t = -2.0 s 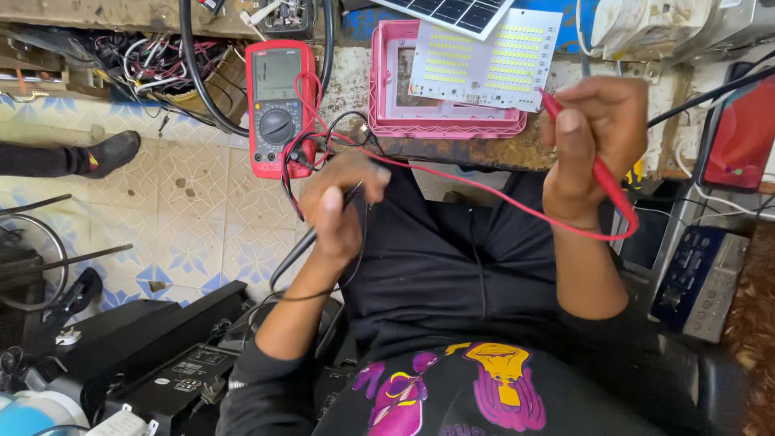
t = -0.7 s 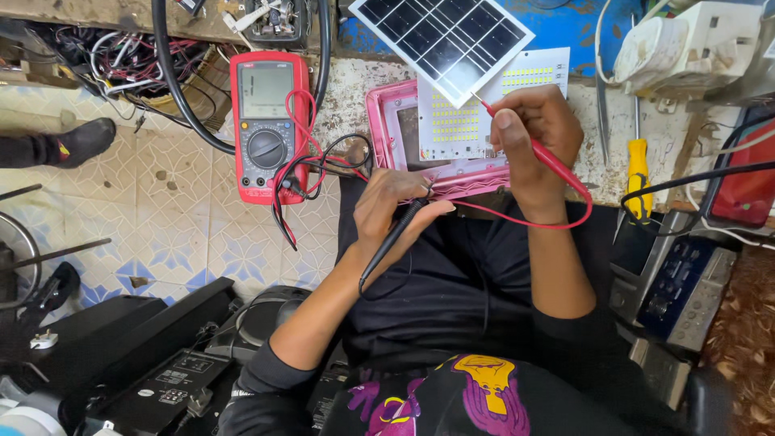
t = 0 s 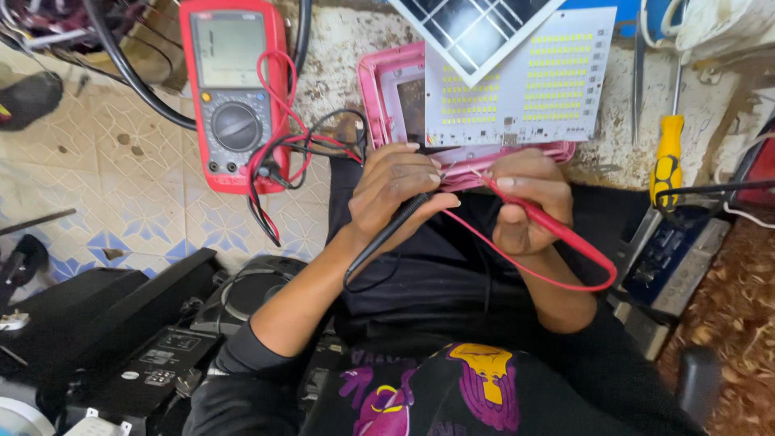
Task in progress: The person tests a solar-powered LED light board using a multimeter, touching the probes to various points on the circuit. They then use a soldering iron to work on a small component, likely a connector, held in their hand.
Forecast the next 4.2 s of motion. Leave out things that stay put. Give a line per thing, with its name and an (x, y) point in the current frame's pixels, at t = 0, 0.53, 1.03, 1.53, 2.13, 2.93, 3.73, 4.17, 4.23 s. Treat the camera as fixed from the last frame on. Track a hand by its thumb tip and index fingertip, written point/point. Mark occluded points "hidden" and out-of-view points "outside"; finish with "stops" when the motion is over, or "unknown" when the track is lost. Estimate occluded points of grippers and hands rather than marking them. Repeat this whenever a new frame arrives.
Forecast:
red multimeter probe: (545, 220) (531, 217) (545, 221) (531, 219) (539, 191) (532, 189) stops
left hand: (458, 193)/(440, 177) (460, 199)/(434, 184) (451, 191)/(438, 179) (452, 191)/(439, 179) (453, 182)/(435, 167) (452, 175)/(437, 161) stops
right hand: (508, 211)/(503, 182) (499, 203)/(496, 183) (498, 205)/(495, 188) (484, 200)/(482, 184) (480, 172)/(481, 157) stops

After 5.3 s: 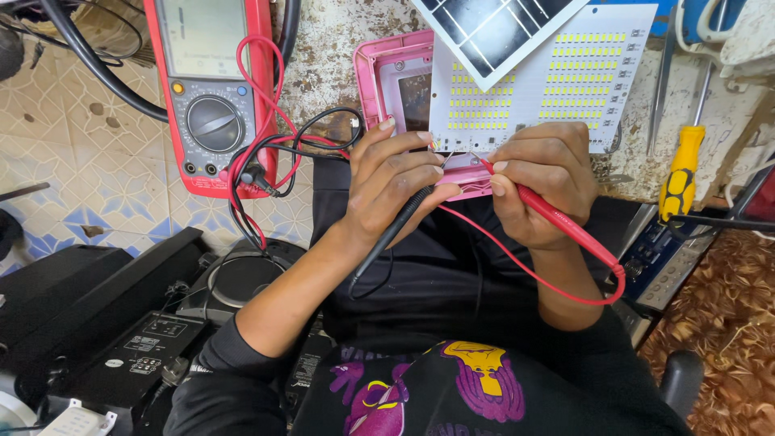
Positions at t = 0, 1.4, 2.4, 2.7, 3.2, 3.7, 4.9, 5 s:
red multimeter probe: (549, 212) (546, 206) (485, 316) (527, 280) (557, 215) (560, 216) (550, 212) (550, 211)
right hand: (491, 181)/(493, 170) (490, 177)/(493, 164) (450, 302)/(447, 280) (495, 251)/(509, 239) (510, 192)/(515, 164) (505, 188)/(504, 173) (489, 181)/(490, 171) (489, 181)/(490, 171)

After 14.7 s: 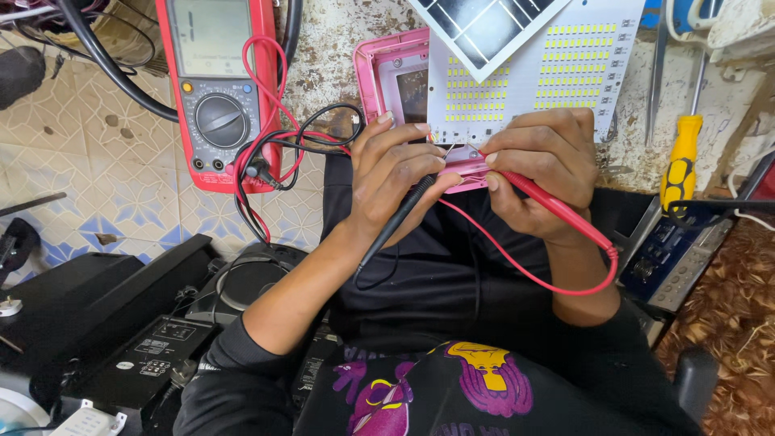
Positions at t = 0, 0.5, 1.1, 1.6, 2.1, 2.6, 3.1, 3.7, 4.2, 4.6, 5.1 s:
black multimeter probe: (398, 216) (401, 214) (397, 216) (387, 211) (384, 207) (388, 191) stops
left hand: (458, 174)/(444, 161) (460, 174)/(445, 161) (458, 180)/(444, 165) (455, 189)/(441, 165) (434, 181)/(440, 147) (439, 179)/(445, 147) stops

